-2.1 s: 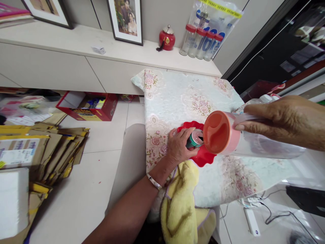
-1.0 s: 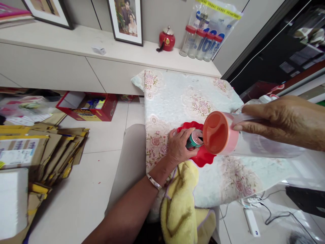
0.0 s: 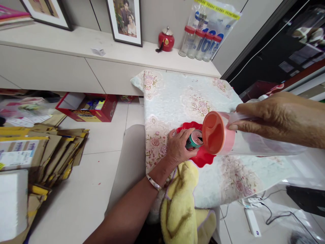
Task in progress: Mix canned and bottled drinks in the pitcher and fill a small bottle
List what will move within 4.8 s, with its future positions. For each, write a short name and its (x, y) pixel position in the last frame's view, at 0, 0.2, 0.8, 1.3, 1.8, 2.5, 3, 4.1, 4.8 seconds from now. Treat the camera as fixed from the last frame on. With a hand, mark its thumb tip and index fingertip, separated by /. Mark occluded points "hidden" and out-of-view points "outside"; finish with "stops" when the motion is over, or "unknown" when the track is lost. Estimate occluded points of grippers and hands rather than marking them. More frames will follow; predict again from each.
clear pitcher with orange lid: (250, 134) (249, 134) (249, 134) (249, 134) (248, 134) (246, 134) (246, 134) (244, 135) (241, 137)
right hand: (233, 127)/(251, 128) (231, 127)/(252, 127) (231, 127)/(252, 126) (229, 127)/(253, 126) (229, 126)/(253, 126) (228, 127)/(248, 126) (228, 127)/(247, 125) (222, 125)/(244, 124) (219, 124)/(238, 125)

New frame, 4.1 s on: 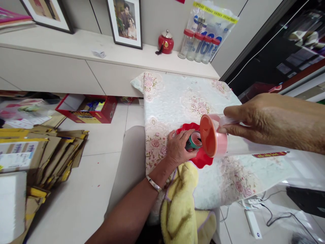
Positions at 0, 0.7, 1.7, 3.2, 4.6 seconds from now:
clear pitcher with orange lid: (241, 136) (242, 137) (236, 113) stops
yellow towel: (182, 207) (182, 207) (182, 207) (221, 210) (212, 197)
left hand: (197, 149)/(196, 132) (196, 149)/(195, 132) (190, 147)/(190, 131) (195, 151)/(192, 134) (194, 152)/(193, 138)
right hand: (220, 127)/(242, 125) (217, 126)/(235, 126) (252, 119)/(246, 118) (235, 193)/(233, 189) (207, 147)/(199, 142)

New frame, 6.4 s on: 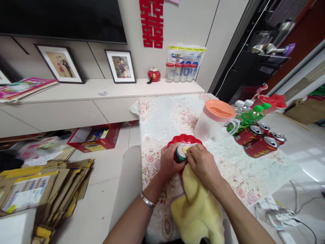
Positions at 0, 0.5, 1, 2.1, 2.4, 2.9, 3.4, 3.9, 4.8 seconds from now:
green drink can: (180, 153) (181, 153) (183, 153) (187, 162) (185, 161) (190, 174) (187, 172) (180, 175) (167, 179)
yellow towel: (197, 203) (196, 202) (193, 199) (192, 215) (187, 215) (196, 218) (188, 216) (183, 218) (175, 219)
left hand: (186, 159)/(182, 144) (187, 158)/(182, 144) (186, 159)/(181, 144) (195, 171)/(186, 148) (193, 170)/(183, 146) (197, 184)/(189, 158) (195, 185)/(184, 156) (188, 187)/(175, 157) (172, 184)/(167, 161)
right hand: (189, 152)/(187, 156) (191, 151)/(190, 152) (194, 149)/(192, 149) (199, 160)/(191, 157) (201, 177)/(196, 169) (201, 160)/(195, 167) (204, 170)/(195, 174) (197, 176)/(191, 178) (183, 173)/(179, 181)

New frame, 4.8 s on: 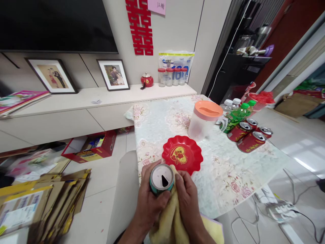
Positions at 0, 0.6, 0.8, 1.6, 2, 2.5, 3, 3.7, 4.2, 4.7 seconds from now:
green drink can: (162, 180) (164, 185) (161, 183) (166, 188) (163, 185) (170, 187) (172, 182) (172, 189) (177, 186) (179, 159)
yellow towel: (171, 218) (176, 217) (172, 218) (178, 218) (174, 219) (184, 218) (184, 219) (183, 229) (189, 217) (184, 210)
left hand: (166, 184)/(161, 163) (164, 193)/(157, 171) (162, 188)/(155, 168) (168, 198)/(166, 170) (167, 190)/(164, 168) (173, 195)/(164, 173) (180, 194)/(171, 168) (180, 197)/(177, 174) (185, 198)/(180, 169) (185, 165)/(180, 151)
right hand: (177, 173)/(174, 181) (179, 169)/(177, 178) (177, 174)/(175, 184) (182, 173)/(178, 178) (178, 177)/(175, 183) (185, 171)/(179, 175) (187, 172)/(181, 175) (175, 188)/(175, 196) (191, 171)/(186, 169) (193, 166)/(188, 165)

